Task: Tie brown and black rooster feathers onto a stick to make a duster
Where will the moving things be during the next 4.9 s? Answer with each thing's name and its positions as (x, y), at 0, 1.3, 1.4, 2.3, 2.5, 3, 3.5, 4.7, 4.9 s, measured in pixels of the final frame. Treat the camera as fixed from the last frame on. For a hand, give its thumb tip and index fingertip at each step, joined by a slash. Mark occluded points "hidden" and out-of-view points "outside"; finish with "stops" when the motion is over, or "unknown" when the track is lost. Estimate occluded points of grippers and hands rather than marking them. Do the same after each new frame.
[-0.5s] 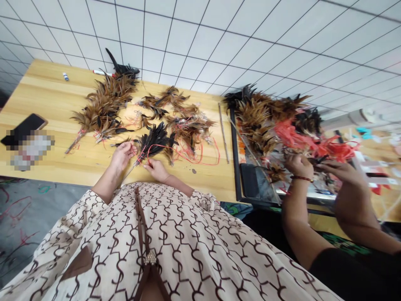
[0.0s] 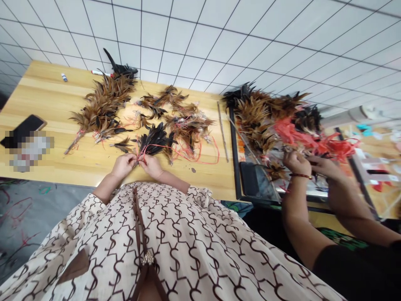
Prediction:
long red string: (175, 151) (176, 151) (176, 151) (176, 150) (176, 150) (177, 149) (177, 150) (177, 164) (177, 166)
left hand: (135, 161)/(136, 163) (138, 162)/(139, 161) (138, 162)/(139, 162) (138, 161)/(138, 162) (138, 161)/(138, 161) (137, 160)/(138, 159) (139, 161)/(138, 161) (141, 152)/(137, 154) (140, 153)/(137, 154)
right hand: (139, 161)/(137, 162) (141, 161)/(142, 163) (142, 161)/(142, 163) (143, 162)/(143, 164) (142, 163)/(142, 163) (144, 160)/(146, 161) (141, 160)/(144, 159) (139, 158)/(144, 163) (140, 157)/(145, 164)

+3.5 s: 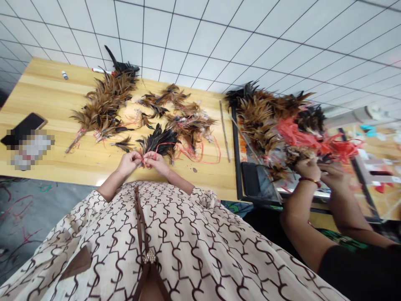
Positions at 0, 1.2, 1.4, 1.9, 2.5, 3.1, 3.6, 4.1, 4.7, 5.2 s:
black-tipped feather duster on a stick: (157, 144) (156, 144) (156, 144) (157, 145) (154, 146) (156, 123) (166, 128) (174, 131) (169, 130) (168, 129)
long red string: (179, 150) (178, 163) (178, 165) (182, 162) (182, 165) (182, 166) (188, 156) stops
small dark brown feather tuft: (124, 145) (124, 145) (124, 145) (124, 145) (124, 145) (124, 145) (124, 145) (124, 145) (124, 144) (152, 142)
left hand: (140, 160)/(139, 161) (143, 151)/(138, 153) (141, 153)/(138, 154) (141, 150)/(134, 154) (142, 166)/(135, 166) (138, 151)/(133, 150) (144, 154)/(144, 150) (139, 153)/(140, 152) (115, 147)/(117, 148) (148, 152)/(147, 153)
right hand: (142, 160)/(145, 159) (140, 157)/(145, 163) (141, 157)/(146, 163) (151, 158)/(154, 162) (156, 167)/(159, 169) (142, 174)/(141, 177) (150, 146)/(154, 147) (151, 148)/(153, 151) (148, 152)/(150, 152) (145, 153)/(150, 154)

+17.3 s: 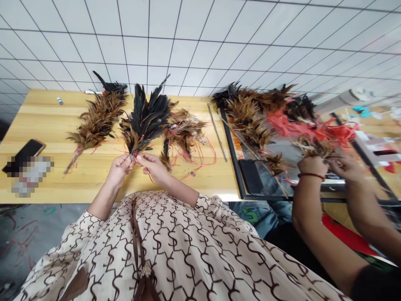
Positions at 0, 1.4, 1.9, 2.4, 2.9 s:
black-tipped feather duster on a stick: (143, 124) (142, 126) (151, 133) (161, 170) (157, 131)
long red string: (185, 161) (182, 169) (181, 164) (145, 165) (152, 164)
left hand: (134, 156)/(134, 161) (134, 155)/(133, 163) (139, 160)/(137, 164) (138, 174)/(141, 174) (130, 164)/(130, 170)
right hand: (133, 156)/(135, 160) (141, 167)/(137, 170) (139, 168)/(141, 176) (144, 160)/(144, 163) (149, 168)/(153, 171)

